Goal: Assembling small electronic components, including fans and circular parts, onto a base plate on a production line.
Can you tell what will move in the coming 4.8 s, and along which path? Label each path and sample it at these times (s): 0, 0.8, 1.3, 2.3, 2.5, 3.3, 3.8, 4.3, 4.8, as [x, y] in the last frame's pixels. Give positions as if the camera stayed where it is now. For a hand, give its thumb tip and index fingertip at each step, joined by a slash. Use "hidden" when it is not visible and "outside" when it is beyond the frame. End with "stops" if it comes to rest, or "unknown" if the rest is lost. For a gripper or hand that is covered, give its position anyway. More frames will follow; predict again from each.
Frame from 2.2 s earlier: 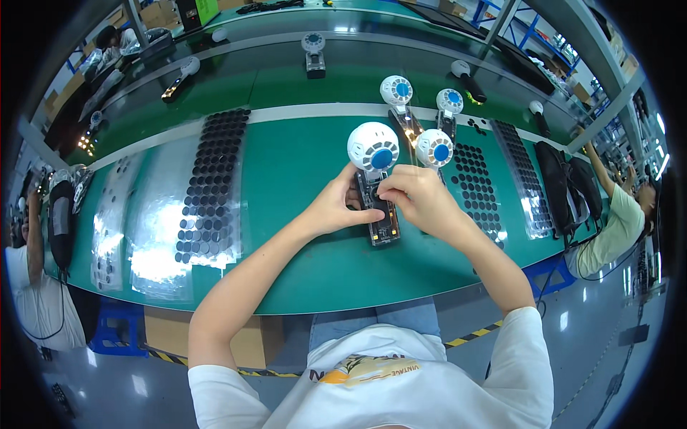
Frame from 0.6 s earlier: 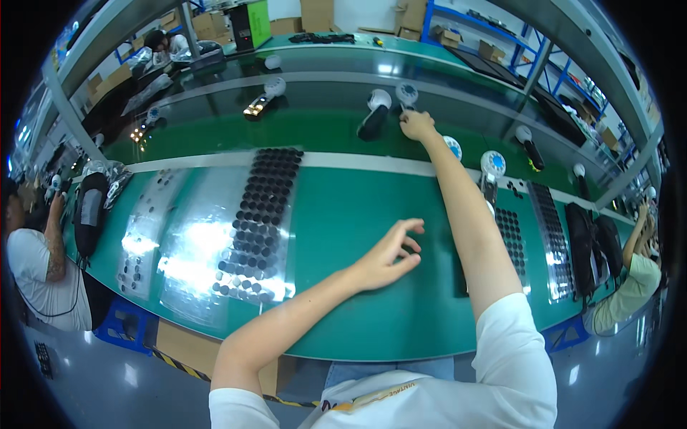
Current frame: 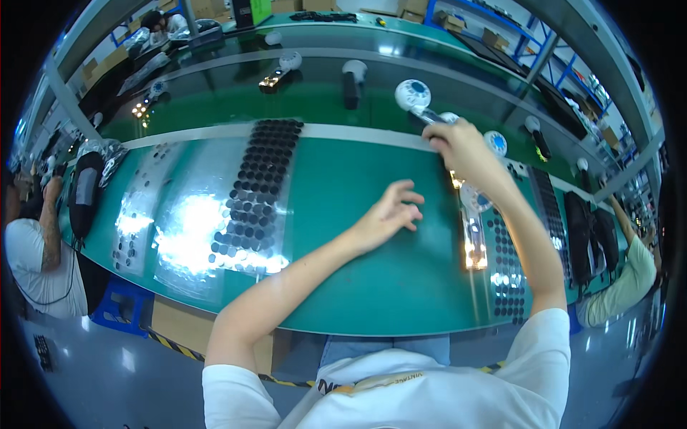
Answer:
white handheld fan with blue hub: [424, 108] [462, 225] [470, 228] [438, 217] [433, 217] [414, 85] [495, 123] stops
lit white handheld fan with pale blue hub: [279, 71] [279, 71] [279, 71] [279, 71] [279, 71] [279, 71] [376, 66] [352, 96] [450, 210]
left hand: [415, 211]/[412, 184] [400, 234]/[400, 188] [409, 242]/[406, 187] [421, 251]/[417, 193] [423, 251]/[417, 194] [400, 208]/[383, 162] [411, 229]/[420, 187] [402, 202]/[399, 175] [405, 234]/[399, 187]
right hand: [440, 145]/[429, 139] [514, 323]/[517, 312] [511, 327]/[515, 326] [431, 228]/[430, 227] [430, 229]/[427, 227] [391, 122]/[397, 103] [368, 92]/[371, 82] [395, 156]/[383, 148] [494, 284]/[492, 269]

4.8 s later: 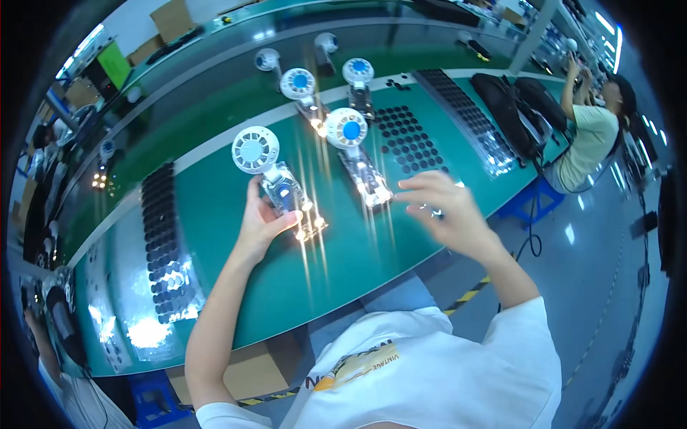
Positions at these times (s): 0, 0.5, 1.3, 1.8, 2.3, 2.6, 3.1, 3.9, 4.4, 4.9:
lit white handheld fan with pale blue hub: [277, 182] [293, 192] [289, 190] [299, 188] [305, 187] [306, 187] [306, 182] [268, 69] stops
lit white handheld fan with blue hub: [357, 156] [357, 156] [357, 156] [357, 156] [357, 156] [357, 156] [357, 156] [357, 156] [306, 209] [302, 210]
left hand: [295, 213]/[271, 172] [300, 220]/[275, 179] [306, 219]/[279, 177] [320, 223]/[290, 177] [322, 224]/[291, 176] [319, 224]/[290, 179] [316, 218]/[290, 178] [295, 203]/[280, 167] [320, 231]/[305, 186] [316, 235]/[301, 190]
right hand: [417, 214]/[402, 201] [473, 236]/[473, 227] [484, 240]/[488, 238] [316, 195]/[308, 196] [317, 194]/[311, 196] [316, 197]/[309, 198] [317, 200]/[307, 196] [320, 117]/[322, 92] [319, 186]/[313, 153] [443, 254]/[440, 242]

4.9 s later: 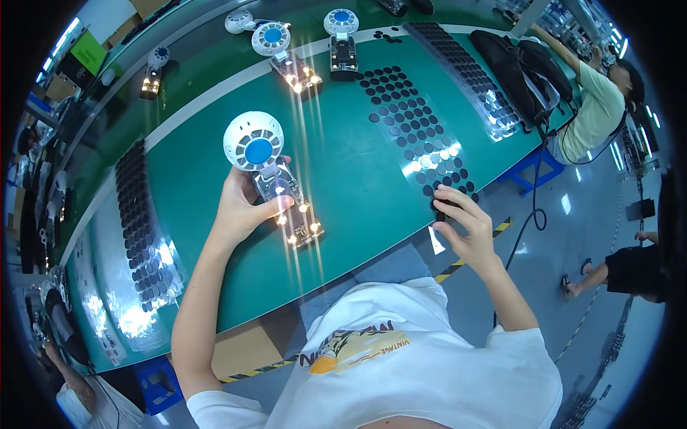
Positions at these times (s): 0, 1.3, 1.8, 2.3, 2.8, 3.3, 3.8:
lit white handheld fan with blue hub: [272, 177] [253, 193] [252, 188] [253, 188] [254, 186] [174, 123] [231, 20]
lit white handheld fan with blue hub: [155, 71] [155, 71] [155, 71] [155, 71] [155, 71] [155, 71] [257, 13]
left hand: [291, 204]/[272, 154] [305, 223]/[271, 147] [307, 226]/[271, 143] [305, 226]/[272, 144] [306, 222]/[273, 143] [218, 148]/[216, 130] [258, 159]/[250, 131]
right hand: [436, 222]/[433, 208] [299, 191]/[290, 191] [298, 189]/[286, 189] [302, 188]/[287, 189] [296, 189]/[286, 188] [220, 142]/[214, 109] [243, 37]/[251, 29]

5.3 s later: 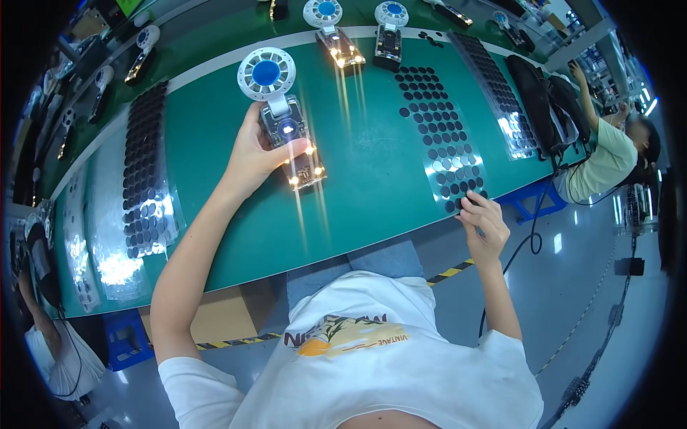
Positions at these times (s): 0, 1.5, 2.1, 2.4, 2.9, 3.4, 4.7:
lit white handheld fan with blue hub: [281, 118] [253, 117] [260, 118] [238, 111] [182, 1] outside outside
lit white handheld fan with blue hub: [142, 54] [142, 54] [142, 54] [142, 54] [142, 54] [156, 27] [299, 121]
left hand: [305, 144]/[281, 99] [320, 168]/[296, 102] [318, 167]/[293, 102] [305, 143]/[282, 94] [283, 119]/[272, 85] [295, 126]/[288, 91] [312, 159]/[291, 105]
right hand: [460, 217]/[462, 215] [317, 129]/[305, 128] [318, 135]/[303, 124] [307, 123]/[297, 105] [247, 24]/[241, 7] [224, 39]/[220, 35] [457, 219]/[455, 204]

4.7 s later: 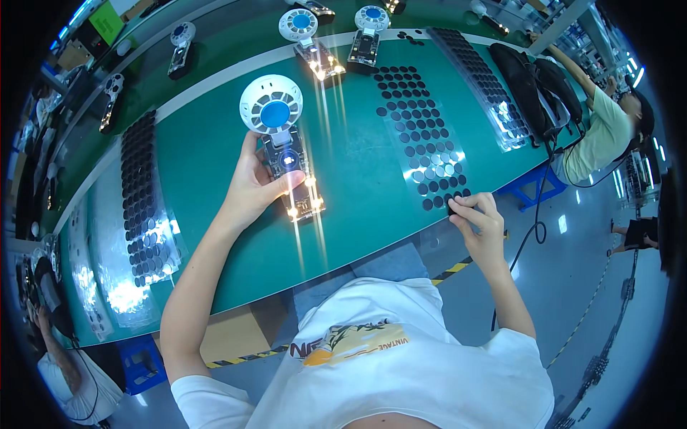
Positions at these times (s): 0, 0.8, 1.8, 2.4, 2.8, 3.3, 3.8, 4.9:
lit white handheld fan with blue hub: [283, 146] [279, 149] [285, 145] [290, 143] [218, 70] [259, 19] stops
white handheld fan with blue hub: [180, 48] [180, 48] [180, 48] [180, 48] [180, 48] [269, 2] [127, 108] [265, 143]
small black round pad: [452, 206] [331, 158] hidden hidden hidden hidden hidden hidden
left hand: [304, 177]/[278, 125] [313, 187]/[281, 126] [313, 189]/[284, 130] [307, 178]/[284, 128] [242, 139]/[211, 112] [274, 145]/[260, 105] [245, 133]/[240, 109] [300, 172]/[272, 123]
right hand: [456, 219]/[452, 204] [348, 155]/[341, 153] [303, 165]/[295, 158] [302, 159]/[291, 146] [229, 96]/[231, 67] [275, 13]/[287, 17] [269, 125]/[247, 114] [459, 217]/[462, 215]

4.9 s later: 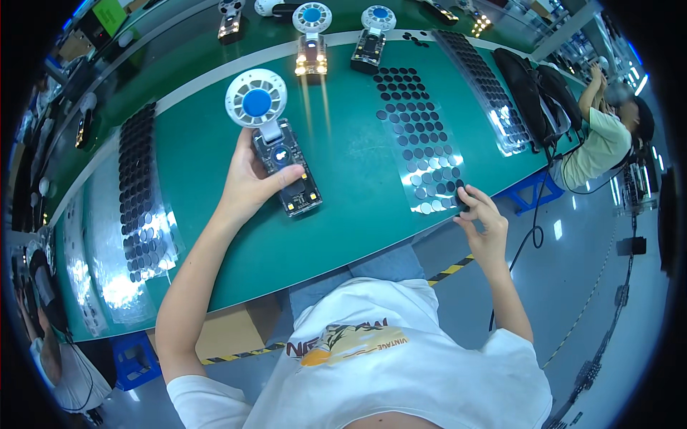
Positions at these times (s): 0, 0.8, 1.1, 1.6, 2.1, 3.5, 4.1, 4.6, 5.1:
white handheld fan with blue hub: [273, 142] [240, 153] [244, 151] [252, 146] [209, 37] [246, 12] stops
soccer-ball patterned handheld fan: [230, 18] [230, 18] [230, 18] [230, 18] [230, 18] [297, 152] [300, 153] [288, 159] [276, 157]
small black round pad: hidden hidden hidden hidden hidden hidden [464, 213] [361, 163] [310, 172]
left hand: [302, 171]/[274, 121] [315, 182]/[286, 122] [317, 183]/[288, 124] [308, 173]/[286, 122] [251, 137]/[238, 102] [305, 178]/[293, 135] [308, 197]/[296, 138] [315, 201]/[302, 137] [318, 201]/[305, 136]
right hand: [459, 221]/[462, 218] [304, 152]/[295, 151] [306, 152]/[298, 151] [312, 153]/[292, 139] [222, 28]/[237, 17] [475, 201]/[474, 191] [467, 222]/[469, 218] [381, 163]/[376, 159] [325, 166]/[318, 166]

